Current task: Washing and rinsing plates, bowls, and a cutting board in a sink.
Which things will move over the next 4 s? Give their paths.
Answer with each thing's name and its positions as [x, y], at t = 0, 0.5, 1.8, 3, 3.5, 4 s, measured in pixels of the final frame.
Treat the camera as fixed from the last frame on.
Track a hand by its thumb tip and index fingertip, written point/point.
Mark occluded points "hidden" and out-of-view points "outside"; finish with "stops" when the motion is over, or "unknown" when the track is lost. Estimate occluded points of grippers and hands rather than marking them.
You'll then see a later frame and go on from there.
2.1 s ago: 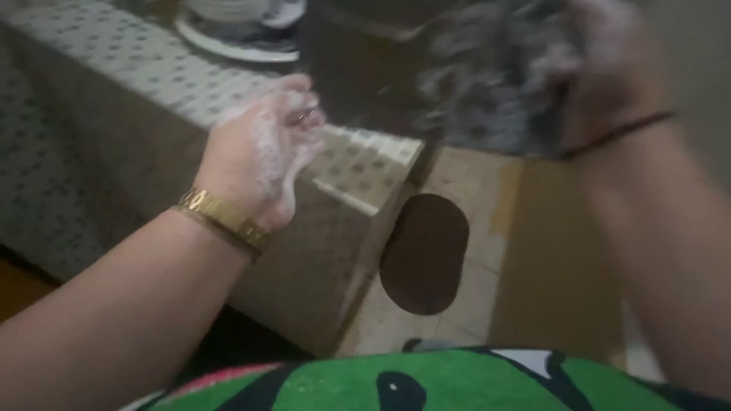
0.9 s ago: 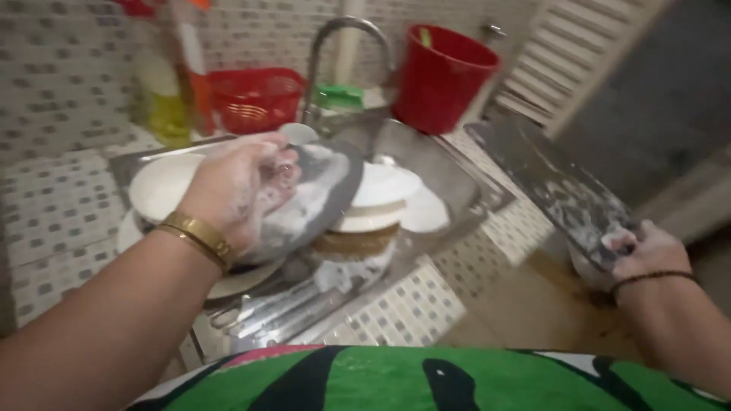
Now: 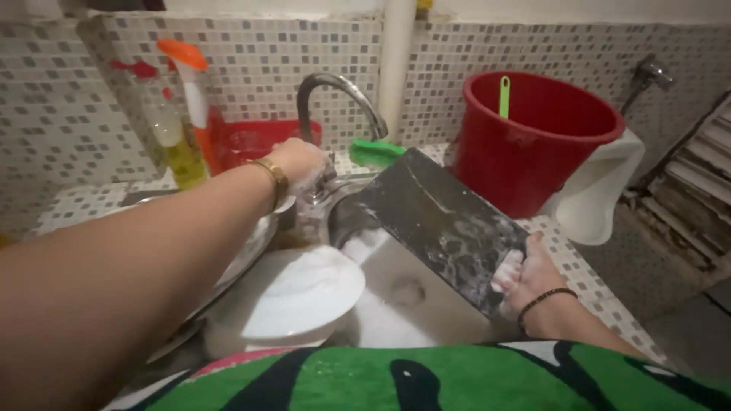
dark gray cutting board: [448, 228] [448, 256] [357, 246] [377, 250] [382, 236] [369, 208]
chrome faucet handle: [324, 174] hidden [306, 182] stops
left hand: [336, 173]/[337, 173] [327, 186]/[330, 185] [371, 175]/[376, 186] [358, 185]/[362, 192] [356, 182]/[361, 191] [317, 162]/[318, 178]
right hand: [530, 225]/[525, 258] [490, 209]/[488, 229] [338, 172]/[335, 184] [351, 129]/[333, 129] [376, 152]/[365, 160] [380, 175]/[391, 162]

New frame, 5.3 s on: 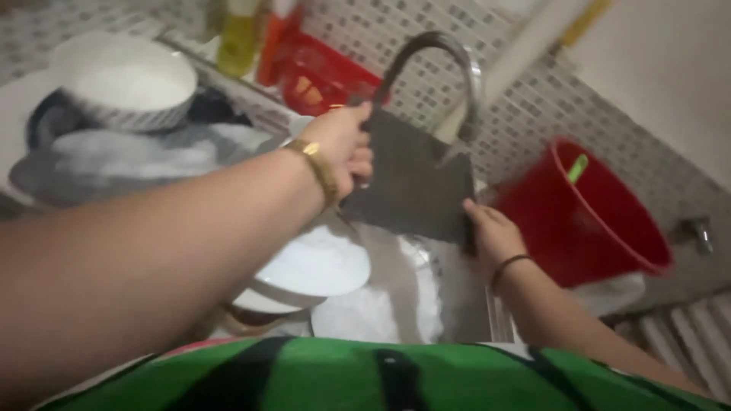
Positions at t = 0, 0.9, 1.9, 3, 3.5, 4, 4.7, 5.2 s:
dark gray cutting board: [411, 177] [450, 226] [469, 227] [499, 256] [464, 199] [466, 180] [486, 225] [461, 222]
left hand: [363, 105]/[355, 124] [415, 167]/[413, 168] [436, 164]/[432, 176] [493, 186]/[494, 194] [448, 146]/[446, 151] [426, 114]/[428, 125] [433, 142]/[451, 147] [428, 168]/[425, 177]
right hand: [467, 201]/[460, 208] [514, 269]/[497, 271] [535, 297]/[512, 292] [559, 347]/[538, 333] [530, 341]/[537, 333] [529, 242]/[500, 238] [542, 262]/[529, 249] [536, 246]/[512, 245]

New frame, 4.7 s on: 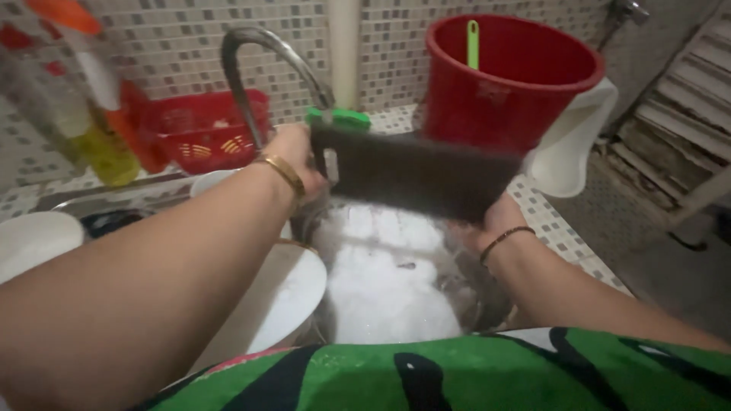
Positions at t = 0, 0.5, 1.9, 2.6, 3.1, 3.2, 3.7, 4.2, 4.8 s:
dark gray cutting board: [411, 174] [396, 181] [252, 154] [393, 147] [394, 157] [397, 168] [389, 170] [378, 168] [304, 172]
green plastic water dipper: [473, 48] [473, 48] [473, 48] [473, 48] [473, 48] [473, 48] [499, 47] [526, 45] [423, 172]
left hand: [320, 123]/[339, 120] [328, 151]/[332, 160] [158, 125]/[174, 136] [328, 149]/[329, 140] [318, 150]/[329, 146] [321, 155]/[329, 156] [317, 156]/[327, 160] [310, 153]/[324, 152] [289, 165]/[295, 142]
right hand: [480, 181]/[465, 174] [480, 165]/[462, 174] [424, 113]/[419, 113] [464, 84]/[463, 92] [515, 76]/[505, 65] [518, 97]/[505, 86] [538, 94]/[537, 73] [568, 39]/[583, 19] [460, 164]/[466, 128]

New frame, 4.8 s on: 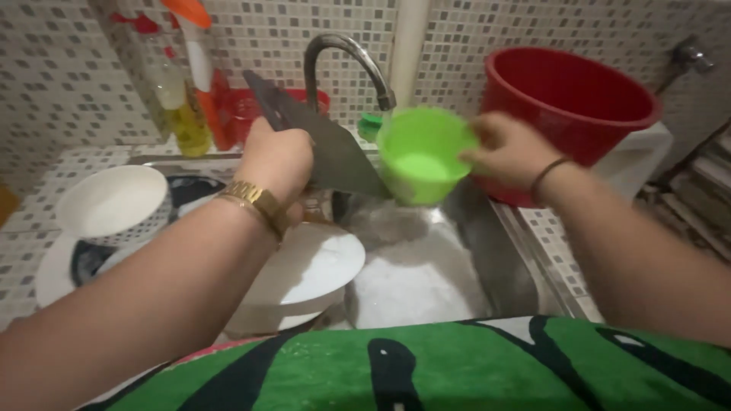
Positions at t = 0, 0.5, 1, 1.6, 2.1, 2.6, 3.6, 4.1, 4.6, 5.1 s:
dark gray cutting board: [322, 146] [265, 142] [258, 170] [315, 171] [285, 189] [258, 197] [222, 197] [262, 213] [258, 225] [309, 210]
green plastic water dipper: [425, 155] [397, 191] [396, 200] [550, 309] [453, 260] [402, 219] [478, 216] [414, 216] [404, 199] [659, 243]
left hand: [311, 138]/[317, 121] [239, 141]/[226, 108] [219, 167]/[207, 131] [278, 157]/[289, 117] [245, 175]/[250, 145] [213, 184]/[218, 153] [179, 184]/[177, 159] [212, 194]/[213, 169] [209, 204]/[209, 189] [256, 186]/[245, 170]
right hand: [462, 157]/[470, 127] [423, 215]/[432, 185] [426, 225]/[429, 202] [567, 354]/[545, 368] [474, 309]/[494, 279] [430, 261]/[441, 234] [508, 258]/[510, 247] [444, 255]/[451, 230] [431, 235]/[440, 218] [653, 281]/[643, 282]

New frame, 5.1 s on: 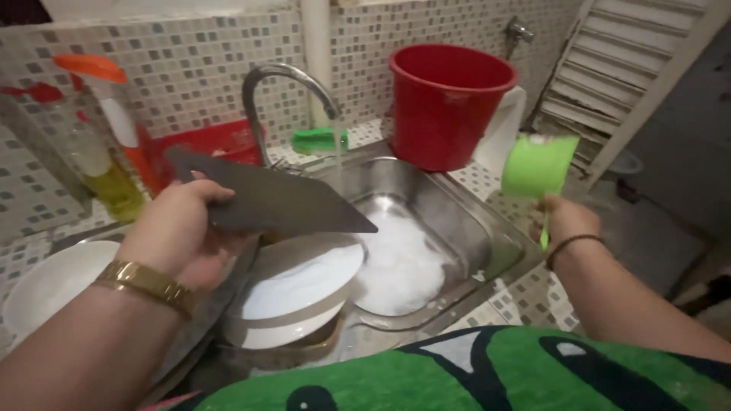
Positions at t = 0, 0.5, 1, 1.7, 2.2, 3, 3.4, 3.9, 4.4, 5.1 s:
dark gray cutting board: [274, 200] [292, 206] [304, 208] [338, 206] [349, 210] [329, 211] [321, 209] [332, 212] [345, 218] [326, 217]
green plastic water dipper: [538, 168] [391, 190] [365, 162] [352, 122] [360, 93] [430, 192] [418, 138] [341, 129] [333, 97] [325, 61]
left hand: [224, 188]/[210, 178] [244, 193]/[248, 185] [258, 196]/[267, 190] [330, 170]/[327, 172] [332, 168]/[332, 172] [328, 185]/[325, 175] [313, 173]/[311, 176] [320, 194]/[325, 196] [325, 195]/[328, 196] [322, 164]/[327, 171]
right hand: [544, 197]/[539, 202] [416, 228]/[421, 201] [392, 202]/[395, 180] [398, 168]/[395, 146] [405, 162]/[400, 131] [459, 237]/[459, 241] [444, 182]/[440, 190] [315, 158]/[323, 167] [302, 132]/[306, 145] [302, 128]/[298, 129]

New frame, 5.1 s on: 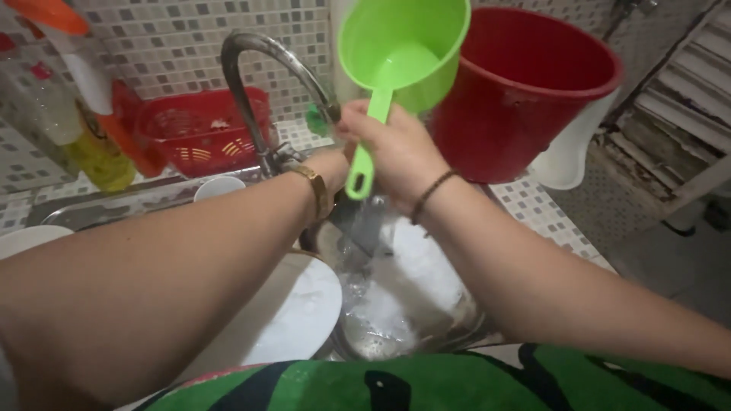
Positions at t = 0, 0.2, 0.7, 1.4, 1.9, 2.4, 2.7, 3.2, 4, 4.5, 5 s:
dark gray cutting board: [363, 217] [365, 201] [358, 220] [354, 190] [369, 187] [389, 192] [388, 193] [344, 186] [302, 191] [381, 206] [458, 237]
green plastic water dipper: [404, 48] [402, 50] [402, 71] [457, 64] stops
left hand: [371, 151]/[376, 160] [364, 144]/[358, 160] [367, 166]/[355, 163] [345, 151]/[339, 150] [300, 146]/[297, 150] [332, 139]/[343, 138] [304, 132]/[321, 134] [318, 148]/[324, 161] [261, 167]/[280, 169] [363, 160]/[367, 166] [437, 198]/[445, 196]
right hand: [352, 115]/[347, 112] [374, 148]/[373, 139] [422, 160]/[424, 166] [558, 73]/[532, 84] [447, 194]/[417, 200] [457, 223]/[428, 227] [462, 208]/[443, 207] [396, 192]/[390, 208] [349, 103]/[319, 121] [456, 254]/[455, 242] [537, 255]/[531, 274]

